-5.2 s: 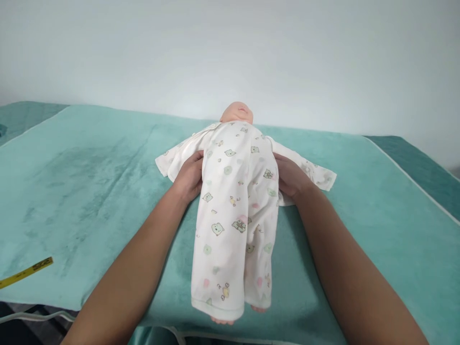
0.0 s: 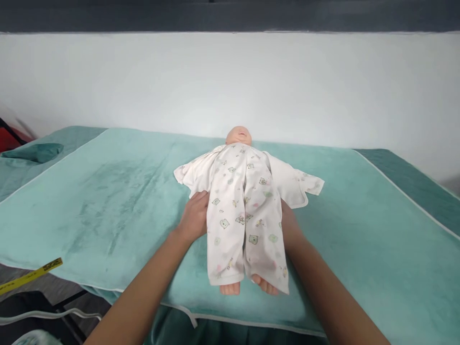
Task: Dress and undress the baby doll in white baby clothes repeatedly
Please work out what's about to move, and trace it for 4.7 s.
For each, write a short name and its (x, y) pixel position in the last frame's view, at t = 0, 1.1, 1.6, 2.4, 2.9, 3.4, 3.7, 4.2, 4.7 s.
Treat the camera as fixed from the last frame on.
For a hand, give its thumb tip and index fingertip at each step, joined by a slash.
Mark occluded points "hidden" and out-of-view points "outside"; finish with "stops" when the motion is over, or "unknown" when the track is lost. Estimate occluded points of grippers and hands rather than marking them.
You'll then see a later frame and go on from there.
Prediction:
white printed baby pants: (245, 216) (231, 224) (231, 224) (231, 224) (231, 224) (231, 224) (231, 224) (231, 224) (238, 239)
white printed baby shirt: (277, 177) (272, 176) (230, 173) (225, 172) (233, 176) (230, 174) (238, 176) (241, 179) (241, 179)
left hand: (219, 209)/(211, 218) (185, 184)/(183, 188) (186, 184)/(187, 186) (181, 184)/(183, 186) (193, 191)/(194, 190) (231, 194)/(235, 192) (242, 206)/(248, 205) (210, 255)/(219, 247) (222, 291)/(225, 272)

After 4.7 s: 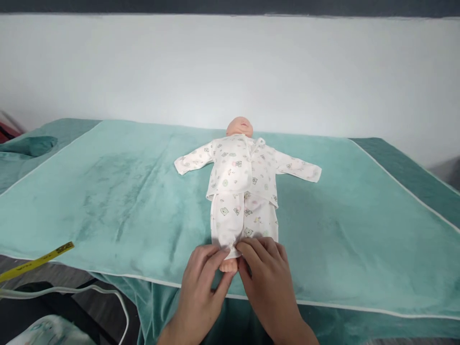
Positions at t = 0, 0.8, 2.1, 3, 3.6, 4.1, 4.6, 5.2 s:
white printed baby pants: (243, 220) (244, 229) stops
left hand: (229, 267)/(231, 250) (214, 271)/(216, 259) (249, 280)/(263, 281) (229, 275)/(236, 267) unknown
right hand: (244, 255)/(235, 254) (245, 285)/(232, 281) (277, 292)/(273, 293) (279, 281)/(281, 298) unknown

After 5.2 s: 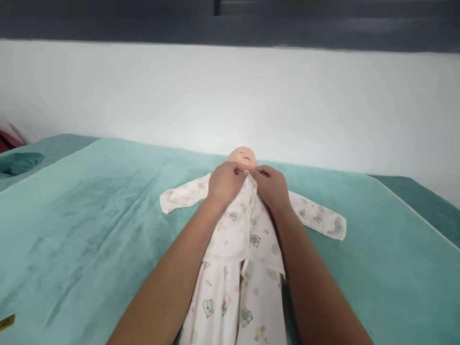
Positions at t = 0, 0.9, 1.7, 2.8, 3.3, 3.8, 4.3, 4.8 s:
left hand: (244, 174)/(244, 177) (248, 171)/(247, 177) (245, 174)/(247, 169) (237, 180)/(247, 175) (247, 185)/(243, 192) (251, 185)/(247, 191) (252, 187)/(250, 183) (243, 193)/(244, 193)
right hand: (251, 171)/(249, 176) (250, 175)/(248, 175) (252, 184)/(246, 179) (253, 197)/(248, 195) (252, 190)/(252, 195) (252, 189)/(252, 189) (247, 195)/(247, 191) (249, 198)/(258, 209)

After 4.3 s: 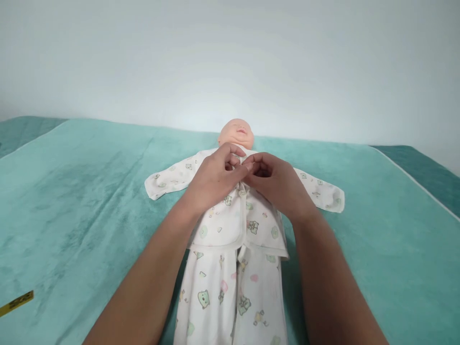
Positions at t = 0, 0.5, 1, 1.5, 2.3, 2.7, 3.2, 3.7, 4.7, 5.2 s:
left hand: (249, 164)/(247, 160) (239, 172)/(240, 173) (243, 197)/(239, 198) (242, 200)/(240, 201) (247, 192)/(241, 194) (247, 191)/(241, 191) (242, 194)/(238, 190) (247, 199)/(240, 190) unknown
right hand: (243, 175)/(243, 170) (246, 178)/(257, 189) (248, 200)/(267, 209) (249, 211)/(257, 217) (248, 193)/(253, 204) (248, 194)/(249, 199) (247, 196)/(244, 195) (247, 205)/(244, 194) (277, 223)/(273, 212) (318, 245)/(317, 227)

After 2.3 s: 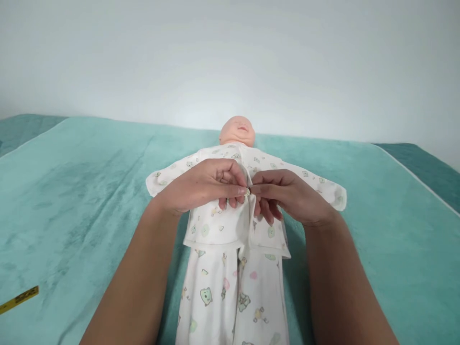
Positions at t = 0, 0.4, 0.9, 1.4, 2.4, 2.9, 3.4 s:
white printed baby shirt: (239, 206) (239, 205) (238, 204) (238, 205) (236, 196) (236, 196) (238, 192)
right hand: (249, 191)/(255, 202) (249, 192)/(251, 197) (249, 194)/(245, 193) (249, 203)/(246, 192) (279, 221)/(275, 210) (320, 243)/(318, 225) (334, 191)/(336, 182)

